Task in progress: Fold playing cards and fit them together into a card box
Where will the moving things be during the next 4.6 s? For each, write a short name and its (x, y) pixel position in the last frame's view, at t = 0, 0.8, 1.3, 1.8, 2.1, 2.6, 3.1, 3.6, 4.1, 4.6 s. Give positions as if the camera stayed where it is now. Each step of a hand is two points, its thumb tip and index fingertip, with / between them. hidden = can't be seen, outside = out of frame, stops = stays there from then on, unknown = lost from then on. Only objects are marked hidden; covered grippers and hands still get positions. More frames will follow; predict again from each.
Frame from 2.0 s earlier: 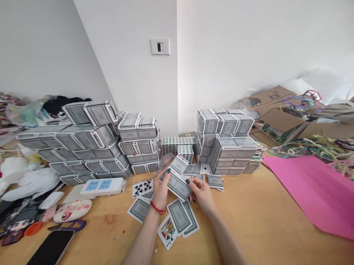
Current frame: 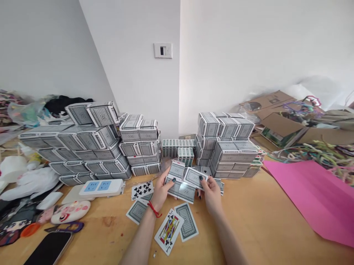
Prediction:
folded playing card assembly: (179, 183) (180, 183) (181, 183) (183, 187) (184, 188) (187, 192) (188, 193) (189, 196) stops
red hearts playing card: (195, 178) (195, 174) (195, 178) (192, 180) (192, 181) (191, 183) (191, 182) (191, 185) stops
left hand: (175, 181)/(169, 165) (176, 181)/(170, 164) (176, 183)/(173, 166) (179, 185)/(176, 168) (180, 186)/(177, 169) (183, 188)/(182, 172) (185, 189)/(183, 173) (178, 182)/(179, 179) (180, 183)/(179, 182) (182, 184)/(179, 187)
right hand: (203, 178)/(202, 182) (200, 181)/(203, 171) (201, 180)/(201, 174) (202, 181)/(200, 177) (199, 181)/(198, 177) (196, 181)/(194, 178) (197, 182)/(195, 179) (196, 181)/(197, 183) stops

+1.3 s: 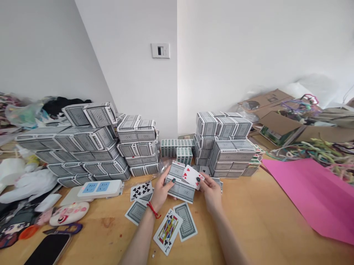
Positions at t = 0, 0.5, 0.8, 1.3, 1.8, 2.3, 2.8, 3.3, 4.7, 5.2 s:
folded playing card assembly: (179, 183) (182, 187) (183, 188) (186, 192) (187, 193) (188, 196) (188, 197) (188, 197) (188, 197) (185, 189)
red hearts playing card: (193, 177) (191, 180) (190, 181) (189, 183) (190, 182) (189, 185) (189, 185) (190, 186) (188, 186) (185, 179)
left hand: (175, 183)/(171, 166) (177, 185)/(174, 168) (178, 186)/(176, 169) (182, 188)/(180, 172) (183, 189)/(181, 173) (177, 182)/(177, 179) (179, 183)/(178, 182) (181, 184)/(178, 187) (181, 185)/(178, 182) (177, 182)/(174, 181)
right hand: (199, 180)/(199, 174) (200, 181)/(198, 176) (198, 181)/(197, 177) (195, 181)/(193, 177) (195, 182)/(194, 179) (195, 181)/(196, 183) (195, 181)/(196, 185) (195, 181)/(197, 185) (193, 182)/(193, 187) (197, 180)/(196, 178)

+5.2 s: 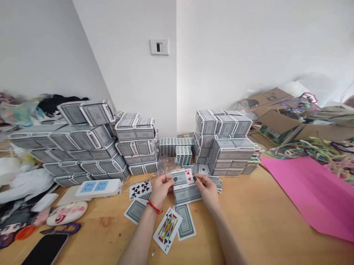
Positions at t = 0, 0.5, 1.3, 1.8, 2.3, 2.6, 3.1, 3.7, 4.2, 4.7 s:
folded playing card assembly: (185, 187) (183, 170) (184, 174) (184, 175) (185, 176) (183, 175) (181, 177) (184, 174) (183, 175) (182, 177)
red hearts playing card: (184, 177) (174, 166) (178, 182) (181, 185) hidden hidden hidden hidden hidden hidden
left hand: (176, 180)/(173, 179) (172, 176)/(170, 175) (178, 179)/(180, 176) (178, 183)/(180, 177) (181, 183)/(184, 182) (179, 179)/(182, 179) (179, 180)/(178, 187) (180, 186)/(184, 183) (179, 185)/(177, 189) (181, 182)/(178, 189)
right hand: (196, 179)/(195, 176) (183, 196)/(182, 186) (190, 181)/(189, 183) (189, 181)/(188, 182) (190, 181)/(189, 181) (189, 181)/(188, 180) (186, 184)/(188, 186) (192, 180)/(189, 179) (190, 181)/(195, 187) (189, 183)/(187, 182)

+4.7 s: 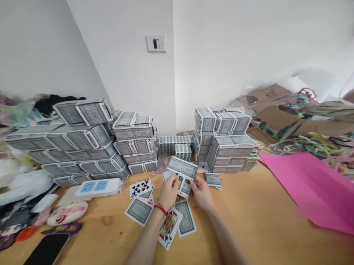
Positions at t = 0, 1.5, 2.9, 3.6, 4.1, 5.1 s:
folded playing card assembly: (182, 174) (186, 169) (173, 169) (173, 168) (174, 170) (171, 171)
jack of clubs playing card: (169, 227) (169, 227) (190, 186) (199, 171) (196, 175) (193, 177)
left hand: (180, 180)/(178, 187) (182, 179)/(180, 174) (167, 173)/(167, 170) (168, 173)/(166, 169) (169, 173)/(167, 169) (166, 173)/(165, 169)
right hand: (188, 181)/(187, 180) (190, 178)/(190, 176) (192, 186)/(190, 183) (202, 173)/(203, 176) (198, 175)/(200, 178) (196, 179)/(197, 178)

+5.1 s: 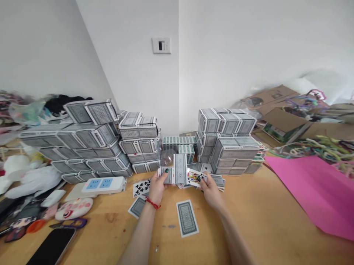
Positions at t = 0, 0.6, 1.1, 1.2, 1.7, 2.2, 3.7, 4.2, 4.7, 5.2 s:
folded playing card assembly: (174, 172) (174, 172) (175, 173) (175, 174) (176, 174) (176, 174) (180, 175) (182, 175) stops
left hand: (169, 173)/(168, 169) (168, 173)/(167, 170) (169, 173)/(169, 171) (170, 173)/(169, 170) (170, 174)/(169, 170) (171, 174)/(169, 170) (180, 181)/(175, 173) (182, 182)/(175, 172) (182, 183)/(176, 173) (184, 183)/(177, 174)

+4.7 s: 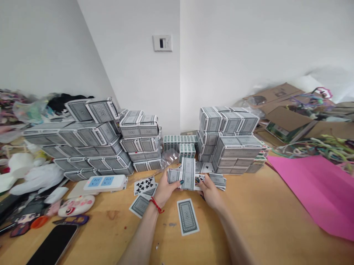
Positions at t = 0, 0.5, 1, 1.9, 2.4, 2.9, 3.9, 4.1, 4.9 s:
folded playing card assembly: (183, 174) (184, 174) (185, 175) (182, 173) (178, 171) (173, 173) (169, 174) (170, 174) (175, 168)
jack of clubs playing card: (199, 180) (199, 180) (200, 180) (198, 178) (198, 179) (200, 172) (194, 175) (195, 175) (199, 172)
left hand: (183, 181)/(176, 171) (184, 182)/(178, 173) (185, 182)/(179, 172) (181, 179)/(176, 170) (178, 179)/(172, 171) (172, 183)/(170, 176) (170, 184)/(171, 177) (172, 183)/(171, 176) (175, 176)/(170, 170)
right hand: (197, 179)/(197, 180) (197, 178)/(198, 182) (197, 179)/(197, 183) (196, 178)/(196, 181) (204, 177)/(204, 180) (207, 174)/(204, 174) (201, 174)/(199, 177) (201, 174)/(199, 177) (204, 174)/(203, 176)

